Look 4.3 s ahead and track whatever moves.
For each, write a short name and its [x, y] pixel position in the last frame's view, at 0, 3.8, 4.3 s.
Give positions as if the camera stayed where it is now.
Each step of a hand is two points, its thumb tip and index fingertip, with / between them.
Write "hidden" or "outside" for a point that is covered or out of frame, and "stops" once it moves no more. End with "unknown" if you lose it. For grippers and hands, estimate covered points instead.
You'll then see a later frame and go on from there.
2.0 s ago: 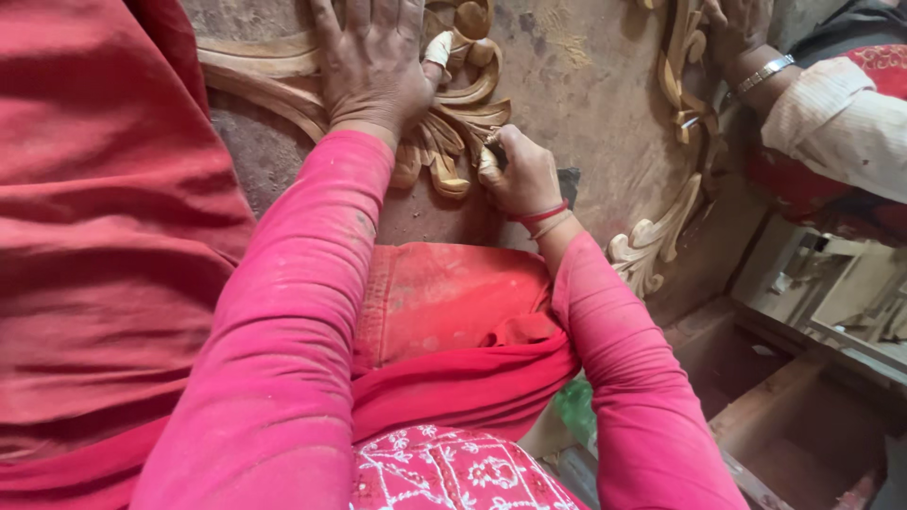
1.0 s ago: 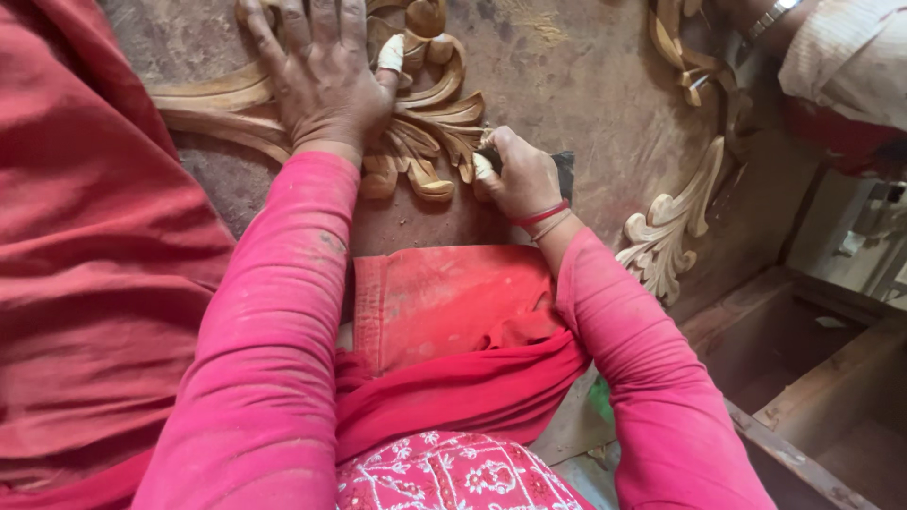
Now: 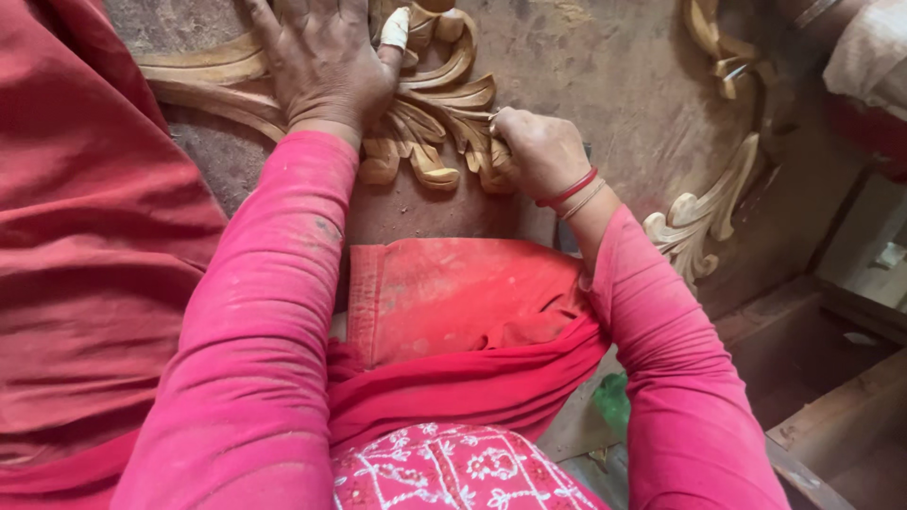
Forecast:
carved wooden leaf-scroll ornament: [397, 71] [348, 64] [366, 51]
dark metal scraper plate: hidden [494, 166] [473, 152]
left hand: [403, 18]/outside [357, 20]/outside [392, 55]/outside
right hand: [486, 139]/[491, 130] [477, 168]/[489, 156] [461, 156]/[477, 144]

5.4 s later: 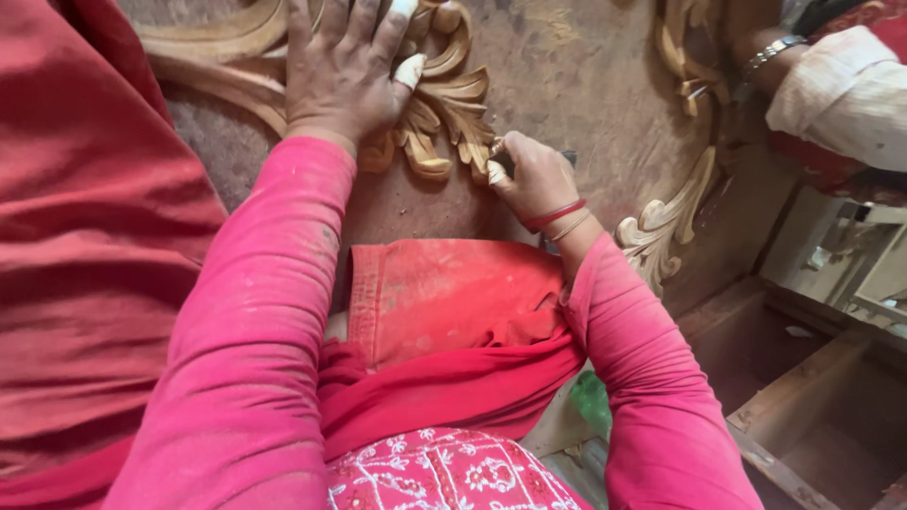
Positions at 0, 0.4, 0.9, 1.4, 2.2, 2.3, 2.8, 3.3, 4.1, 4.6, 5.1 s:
carved wooden leaf-scroll ornament: [404, 57] [407, 62] [408, 58] [410, 55] outside outside outside outside outside [425, 47] [424, 49]
dark metal scraper plate: [502, 160] [497, 159] [488, 147] [492, 136] [460, 143] [453, 146] [443, 155] [439, 161] stops
rusty brown scraper plate: hidden hidden hidden hidden hidden hidden hidden hidden [571, 131] [505, 136] [504, 126]
left hand: [418, 61]/outside [417, 64]/outside [415, 67]/[397, 13] [422, 60]/outside outside unknown
right hand: [489, 166]/[502, 154] [485, 162]/[499, 153] [478, 148]/[491, 137] [481, 141]/[494, 131] [436, 116]/[454, 85] [422, 119]/[434, 89] [434, 149]/[451, 112] [362, 246]/[372, 185] [598, 110]/[590, 98] [505, 131]/[520, 112] [501, 119]/[515, 110]

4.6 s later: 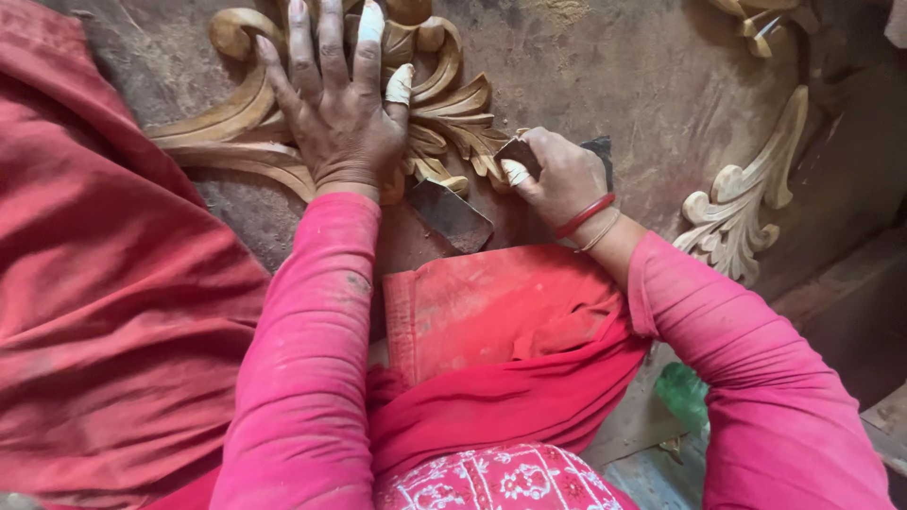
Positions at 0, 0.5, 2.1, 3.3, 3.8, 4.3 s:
rusty brown scraper plate: [519, 159] [513, 150] [522, 164] [502, 154] [490, 137] [484, 140]
left hand: [401, 68]/[369, 5] [393, 69]/[359, 14] [384, 92]/[347, 38] unknown
right hand: [506, 167]/[520, 141] [498, 156]/[512, 141] [492, 151]/[507, 138] [477, 153]/[495, 142] [471, 142]/[485, 133] [469, 146]/[489, 137]

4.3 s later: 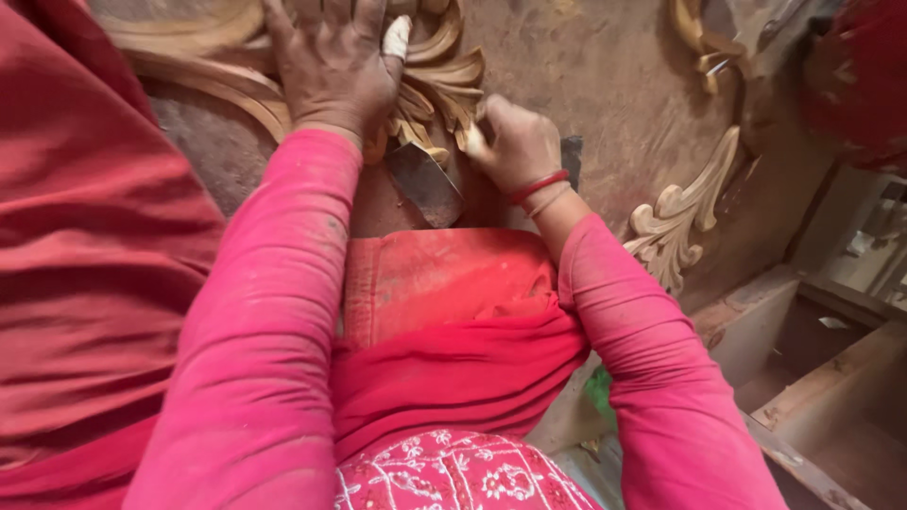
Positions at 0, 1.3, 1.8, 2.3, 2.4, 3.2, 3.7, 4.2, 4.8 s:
carved wooden leaf-scroll ornament: [397, 64] [375, 66] [375, 66] [375, 66] [375, 66] [388, 30] [386, 34] [389, 35] [382, 40]
dark metal scraper plate: [424, 184] [422, 187] [430, 194] [530, 146] [522, 142] [508, 106] [527, 130] [509, 114] hidden
right hand: [470, 131]/[491, 128] [426, 218]/[451, 188] [439, 219]/[439, 188] [525, 153]/[540, 139] [514, 152]/[531, 135] [501, 112]/[516, 108] [513, 127]/[527, 118] [502, 112]/[511, 104] [490, 120]/[496, 105]

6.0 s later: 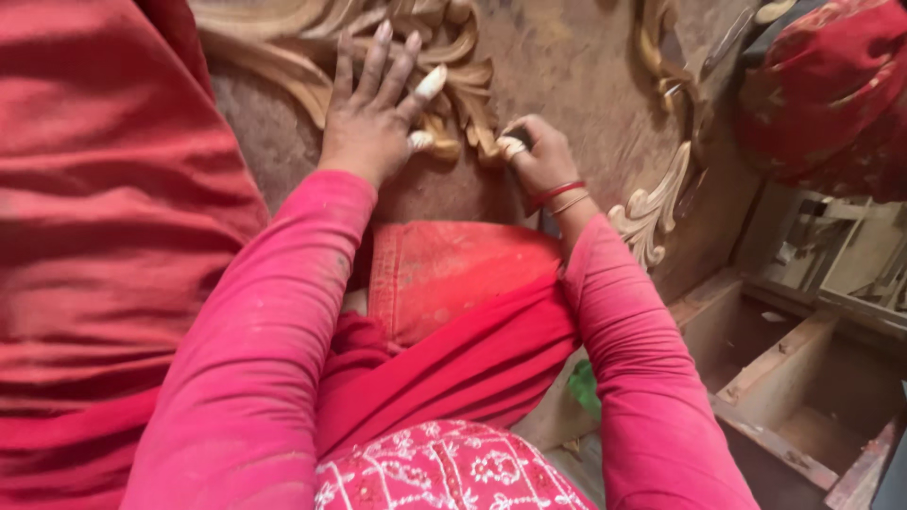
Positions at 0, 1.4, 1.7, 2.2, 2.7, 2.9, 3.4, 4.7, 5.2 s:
carved wooden leaf-scroll ornament: [385, 50] [392, 43] [390, 41] [392, 40] [408, 42] [403, 40] [406, 37] [400, 53] [446, 49]
dark metal scraper plate: [517, 139] [496, 127] [546, 144] hidden hidden hidden hidden [528, 189] [578, 191]
left hand: [434, 141]/[442, 71] [434, 140]/[445, 69] [432, 137]/[443, 67] [435, 136]/[446, 68] [439, 140]/[452, 68] [438, 139]/[450, 68] [433, 137]/[448, 66] [280, 91]/outside [340, 92]/[350, 7]
right hand: [503, 142]/[510, 133] [487, 128]/[499, 120] [528, 138]/[535, 134] [509, 161]/[512, 146] [501, 161]/[506, 160] [505, 164]/[506, 158] [504, 158]/[509, 159] [544, 175]/[563, 150] [598, 170]/[615, 145]

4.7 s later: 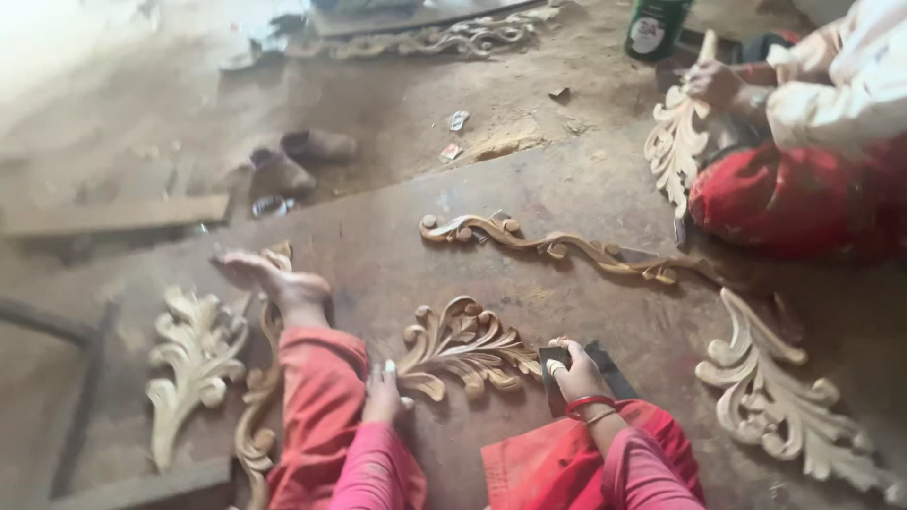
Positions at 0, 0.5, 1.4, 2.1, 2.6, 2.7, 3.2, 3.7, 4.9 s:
carved wooden leaf-scroll ornament: [461, 354] [475, 340] [467, 339] [452, 362] [451, 374] [453, 375] [441, 373] [433, 368] [428, 348]
dark metal scraper plate: [554, 377] [562, 360] [560, 351] [558, 363] [564, 358] [565, 357] [569, 363] [563, 359] [493, 375]
left hand: [411, 400]/[389, 358] [426, 386]/[414, 355] [433, 395]/[416, 371] [281, 215]/[228, 207] [268, 235]/[236, 230] [281, 231]/[250, 225] [370, 218]/[344, 202] [426, 309]/[405, 285] [432, 410]/[406, 379]
right hand: [554, 363]/[560, 342] [558, 342]/[564, 322] [557, 337]/[559, 317] [560, 333]/[565, 311] [564, 344]/[571, 313] [566, 343]/[571, 313] [567, 343]/[574, 311] [558, 348]/[564, 314] [498, 384]/[495, 367]

